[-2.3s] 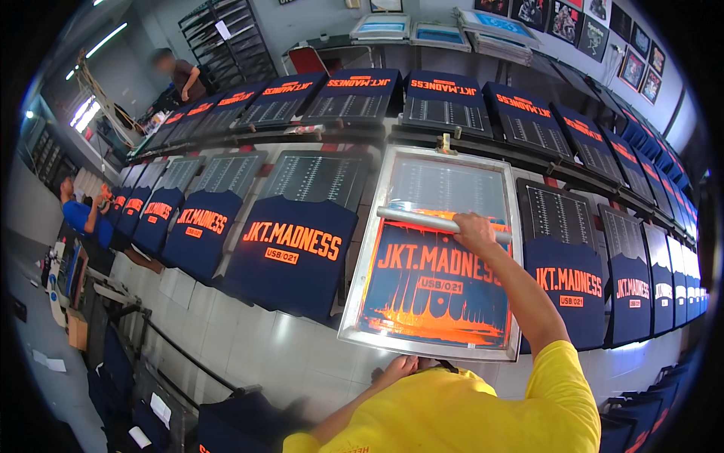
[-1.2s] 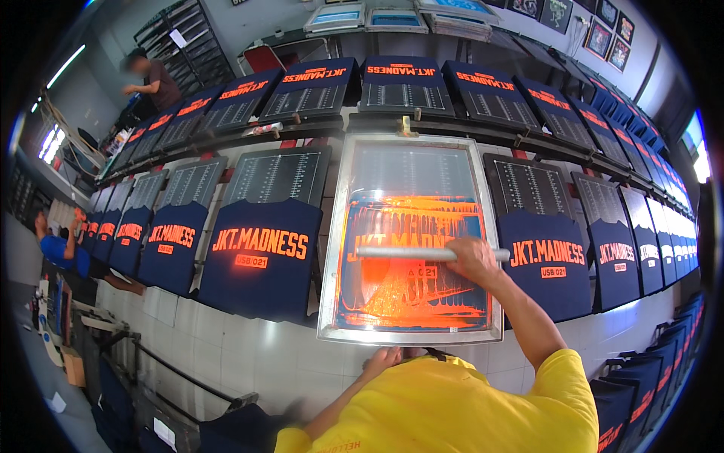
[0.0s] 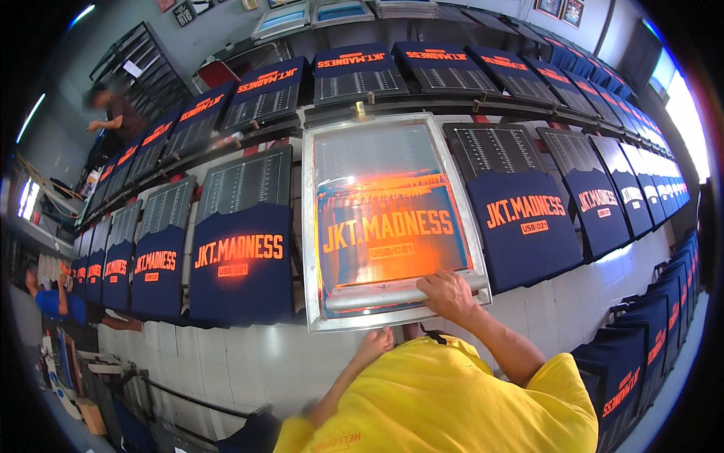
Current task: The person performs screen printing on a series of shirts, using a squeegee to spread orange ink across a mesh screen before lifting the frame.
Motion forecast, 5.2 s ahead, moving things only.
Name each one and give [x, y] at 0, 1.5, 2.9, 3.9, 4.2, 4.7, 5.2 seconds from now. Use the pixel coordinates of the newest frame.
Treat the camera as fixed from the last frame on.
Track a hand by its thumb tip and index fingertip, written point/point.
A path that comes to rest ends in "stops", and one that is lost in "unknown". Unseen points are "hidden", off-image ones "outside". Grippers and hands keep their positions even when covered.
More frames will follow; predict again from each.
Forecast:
metal-handled squeegee: [405, 293] [407, 271] [404, 262] [407, 308] stops
left hand: [388, 324]/[388, 343] [386, 327]/[387, 344] [386, 328]/[388, 345] [388, 342]/[391, 340] [307, 308]/[312, 305] [306, 304]/[303, 301] [306, 302]/[299, 297]
right hand: [429, 297]/[425, 288] [432, 274]/[429, 268] [426, 261]/[425, 255] [436, 304]/[443, 284] [484, 266]/[485, 257] stops

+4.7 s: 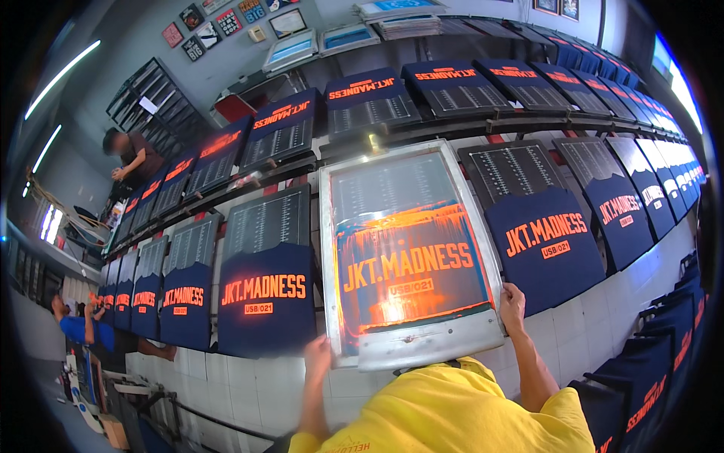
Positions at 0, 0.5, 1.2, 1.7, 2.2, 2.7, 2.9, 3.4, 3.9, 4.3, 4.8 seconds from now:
metal-handled squeegee: [430, 342] [430, 342] [425, 311] [427, 325] [427, 338] [414, 268] [409, 242] [404, 280] [412, 344] [401, 285] [390, 234]
left hand: [329, 340]/[327, 336] [328, 339]/[322, 334] [358, 333]/[362, 323] [363, 342]/[368, 330] [366, 350]/[369, 337] [353, 285]/[359, 273] [352, 259]/[355, 249] [336, 299]/[341, 289] [348, 354]/[354, 344] [338, 298]/[344, 285] [331, 250]/[336, 244]
right hand: [503, 290]/[502, 286] [502, 292]/[504, 285] [486, 310]/[485, 301] [487, 327]/[486, 318] [490, 330]/[487, 321] [473, 257]/[472, 249] [465, 230]/[462, 223] [468, 266]/[465, 260] [475, 330]/[471, 324] [462, 277]/[458, 273] [449, 224]/[446, 220]

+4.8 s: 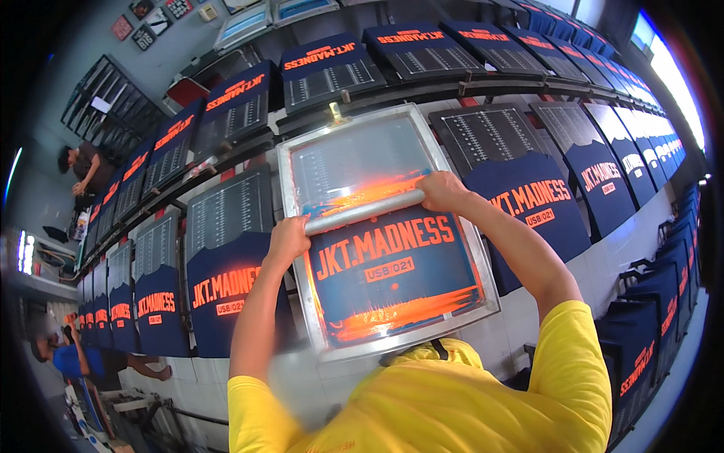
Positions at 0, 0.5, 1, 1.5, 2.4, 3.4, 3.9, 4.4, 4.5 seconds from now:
metal-handled squeegee: [364, 212] [384, 262] [404, 323] stops
left hand: [300, 235]/[305, 228] [311, 289]/[315, 274] [346, 351]/[345, 335] [363, 360]/[349, 335] [308, 322]/[307, 325] [311, 313]/[315, 317] stops
right hand: [428, 198]/[425, 193] [458, 247]/[454, 242] [469, 321]/[465, 308] [470, 319]/[473, 300] [485, 265]/[484, 265] [490, 261]/[491, 258] stops

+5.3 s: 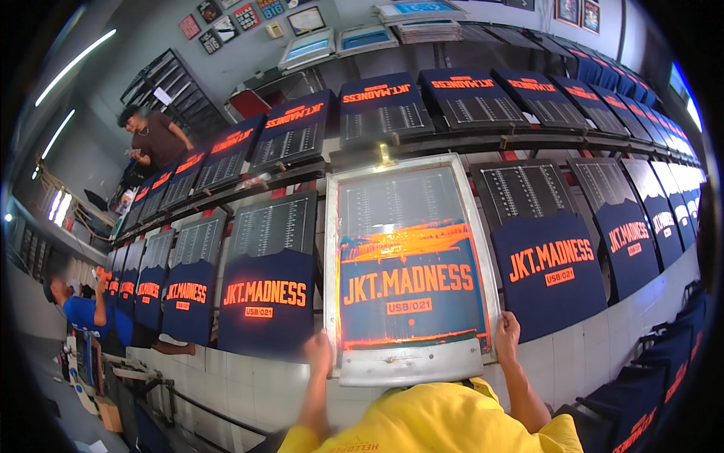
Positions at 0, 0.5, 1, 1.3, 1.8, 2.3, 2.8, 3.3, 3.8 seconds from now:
aluminium mesh printing screen: [405, 263] [409, 262] [406, 262] [429, 261] [547, 249] [567, 244] [561, 243] [555, 239] [552, 238]
left hand: [324, 331]/[328, 339] [319, 332]/[326, 339] [315, 329]/[316, 335] [330, 334]/[336, 339] [470, 330]/[467, 331] [497, 321]/[491, 326] [488, 319]/[482, 324] [483, 317]/[478, 322] [475, 316]/[472, 323]
right hand: [501, 316]/[497, 317] [499, 312]/[498, 312] [500, 310]/[496, 319] [521, 307]/[517, 315] [609, 290]/[603, 296] [618, 282]/[615, 294] [612, 278]/[609, 289] [604, 277]/[601, 287] [602, 278]/[599, 284]

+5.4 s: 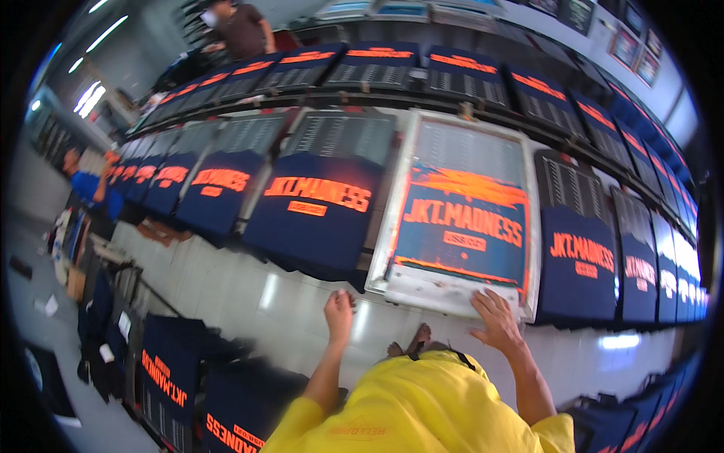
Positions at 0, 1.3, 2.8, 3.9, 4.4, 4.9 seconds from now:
metal-handled squeegee: [450, 293] [491, 193] [465, 197] [479, 182] [481, 201] [469, 289]
left hand: [343, 290]/[351, 294] [443, 311]/[442, 327] [440, 315]/[435, 333] [434, 316]/[432, 331] [437, 314]/[433, 331] [439, 311]/[433, 327]
right hand: [476, 325]/[475, 299] [504, 209]/[508, 200] [479, 207]/[479, 199] [496, 189]/[498, 181] [498, 206]/[496, 201] [491, 293]/[490, 285]

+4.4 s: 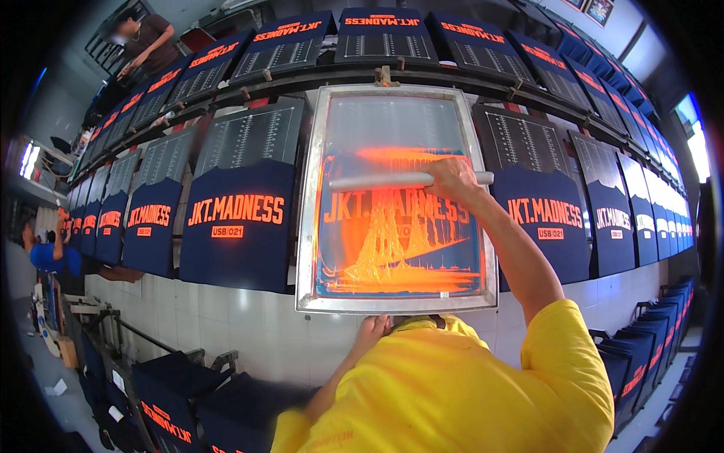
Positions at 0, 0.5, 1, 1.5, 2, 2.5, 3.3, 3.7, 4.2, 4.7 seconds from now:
metal-handled squeegee: [412, 180] [412, 284] [413, 275] [407, 294] [406, 294] [406, 294] [406, 294] [410, 263] [408, 275] [407, 286]
left hand: [384, 313]/[385, 329] [386, 310]/[384, 327] [383, 309]/[386, 322] [385, 318]/[382, 327] [295, 277]/[295, 273] [299, 280]/[296, 277] [342, 319]/[348, 296] [335, 269]/[342, 258] [336, 281]/[344, 269] [338, 288]/[347, 276]
right hand: [430, 185]/[428, 178] [436, 286]/[433, 279] [435, 284]/[437, 275] [418, 323]/[425, 296] [495, 265]/[499, 254] [491, 263]/[489, 258] [473, 315]/[466, 288] [476, 275]/[475, 265] [473, 285]/[471, 276] [474, 292]/[472, 284]

